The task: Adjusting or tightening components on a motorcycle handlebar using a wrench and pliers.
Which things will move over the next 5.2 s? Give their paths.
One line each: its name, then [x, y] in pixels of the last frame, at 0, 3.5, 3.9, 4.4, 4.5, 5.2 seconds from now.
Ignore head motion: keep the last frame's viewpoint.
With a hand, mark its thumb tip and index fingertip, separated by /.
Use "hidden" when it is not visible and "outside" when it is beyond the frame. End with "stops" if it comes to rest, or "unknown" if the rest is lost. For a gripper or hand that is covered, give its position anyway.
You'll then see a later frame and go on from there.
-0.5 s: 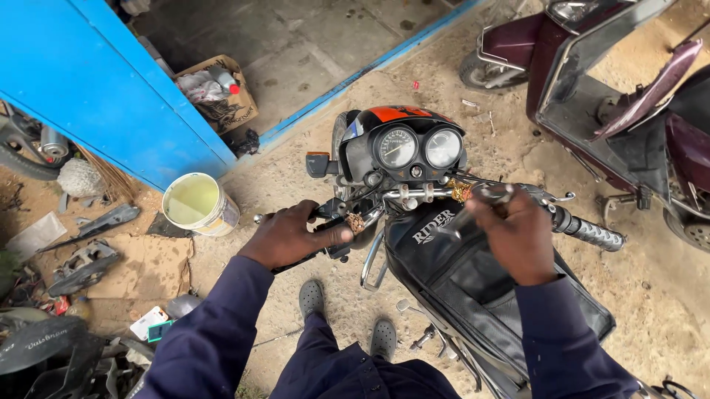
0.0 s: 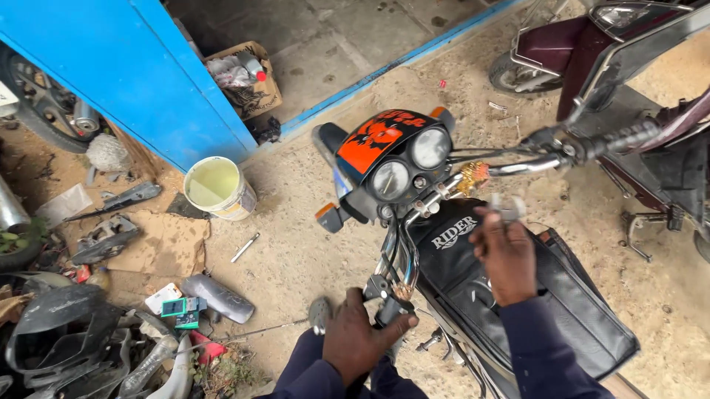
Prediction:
large silver open-end wrench: [505, 208] outside outside outside outside outside
chrome motorcycle handlebar with gauges: [430, 201] [530, 280] [569, 288] [496, 266] stops
right hand: [499, 214]/[484, 211] outside/[698, 7] outside outside outside outside

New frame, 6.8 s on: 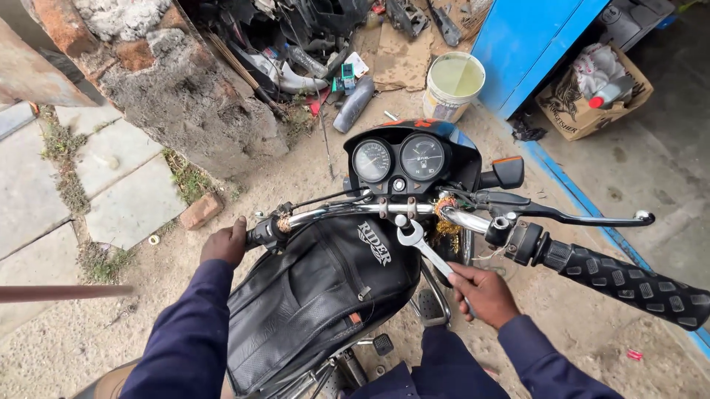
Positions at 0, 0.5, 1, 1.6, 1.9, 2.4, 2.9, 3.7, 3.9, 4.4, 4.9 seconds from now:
large silver open-end wrench: [440, 264] [450, 256] [403, 278] [419, 275] [412, 276] [407, 275] [390, 274] [450, 312] [444, 260] [433, 261] [445, 262]
left hand: [241, 215]/[241, 235] [239, 214]/[240, 234] [238, 210]/[238, 231] [240, 211]/[242, 227] [261, 174]/[259, 190] [355, 210]/[336, 203] [346, 218]/[331, 200] [339, 213]/[330, 202] [343, 204]/[330, 202] [345, 214]/[330, 202] [295, 166]/[273, 185]
right hand: [452, 280]/[446, 265] [459, 266]/[453, 250] [401, 293]/[404, 271] [423, 292]/[423, 263] [415, 294]/[414, 265] [406, 288]/[409, 267] [386, 288]/[395, 265] [460, 341]/[464, 318] [456, 277]/[456, 261] [444, 281]/[443, 263] [463, 282]/[454, 265]

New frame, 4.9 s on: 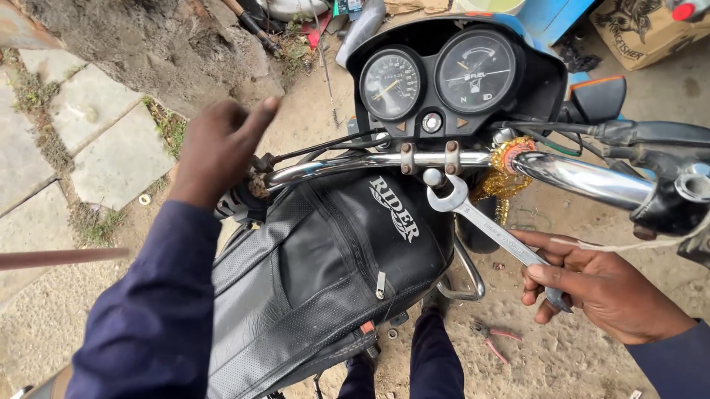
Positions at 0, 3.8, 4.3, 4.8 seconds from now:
large silver open-end wrench: [503, 237] [497, 212] [503, 207] [510, 201]
chrome motorcycle handlebar with gauges: [429, 160] [445, 159] [469, 148] [469, 148]
left hand: [273, 103]/[247, 134] [258, 179]/[259, 199] [88, 344]/[111, 334] [121, 396]/[120, 398]
right hand: [535, 269]/[515, 240] [499, 183]/[490, 169] unknown

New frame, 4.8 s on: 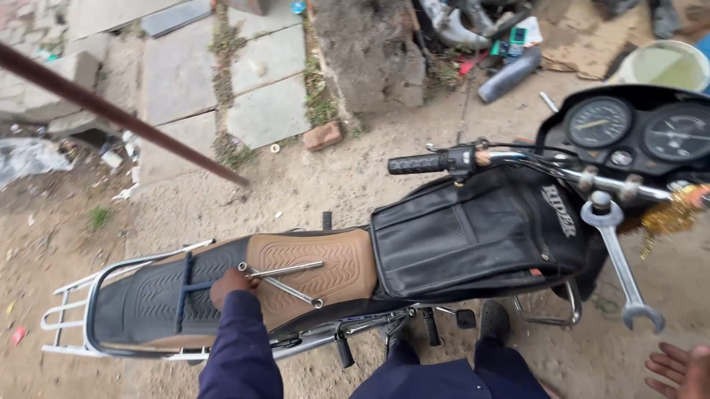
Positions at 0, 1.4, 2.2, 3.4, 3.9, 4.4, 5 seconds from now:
large silver open-end wrench: [621, 265] [593, 278] [619, 296] [637, 298] [644, 302] [652, 301] [662, 300]
blue T-handle socket wrench: [233, 280] outside outside outside outside outside outside
left hand: [247, 279]/[245, 280] [663, 334]/[679, 323] [652, 307]/[654, 307] [657, 282]/[654, 291] [659, 280]/[656, 288] [661, 277]/[659, 287] [663, 276]/[657, 287]
right hand: [693, 352]/[668, 357] outside outside outside outside outside outside

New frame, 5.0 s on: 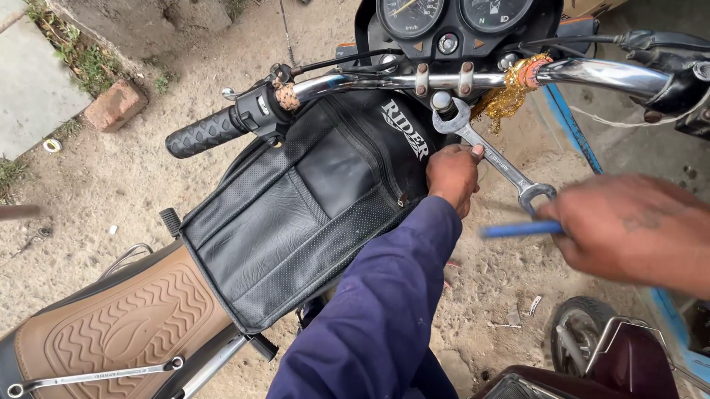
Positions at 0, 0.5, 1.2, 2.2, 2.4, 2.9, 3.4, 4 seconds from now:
large silver open-end wrench: [494, 157] [487, 157] [491, 148] [502, 156] [509, 156] [501, 160] [503, 164] [501, 167]
blue T-handle socket wrench: [538, 227] [583, 298] [555, 208] [588, 328] [607, 317] [575, 254] [577, 227] [598, 294]
left hand: [483, 145]/[481, 158] [491, 139]/[490, 150] [497, 134]/[503, 146] [509, 155]/[490, 165] [512, 175]/[516, 147] [503, 170]/[504, 160] [506, 174]/[510, 163] [507, 172]/[511, 161]
right hand: [574, 248]/[562, 243] [616, 296]/[604, 300] [591, 233]/[582, 230] [630, 341]/[621, 344] [624, 364]/[611, 332] [570, 250]/[584, 229] [575, 236]/[577, 215] [603, 275]/[601, 270]

